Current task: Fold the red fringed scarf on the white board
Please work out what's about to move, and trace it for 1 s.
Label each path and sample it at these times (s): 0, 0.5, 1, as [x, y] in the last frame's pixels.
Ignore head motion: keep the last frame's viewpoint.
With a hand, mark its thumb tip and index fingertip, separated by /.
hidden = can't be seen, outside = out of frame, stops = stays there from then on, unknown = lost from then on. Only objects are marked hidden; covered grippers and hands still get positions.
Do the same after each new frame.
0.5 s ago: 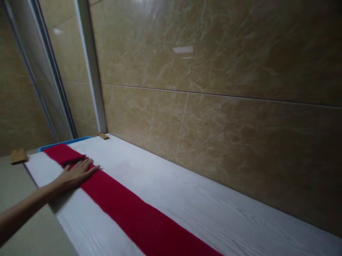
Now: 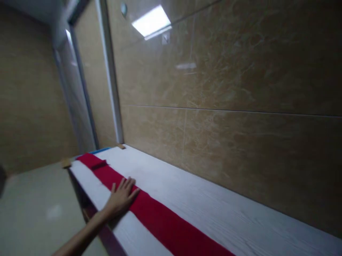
red fringed scarf: [171, 229] outside outside
left hand: [133, 192]/[135, 184] [169, 210]/[171, 198] outside

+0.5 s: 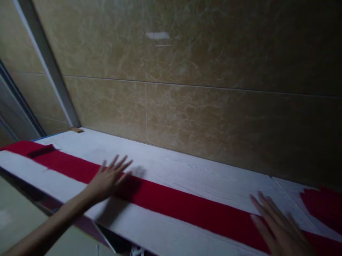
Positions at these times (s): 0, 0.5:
red fringed scarf: [179, 204] [198, 212]
left hand: [127, 175]/[131, 166] [190, 210]/[192, 191]

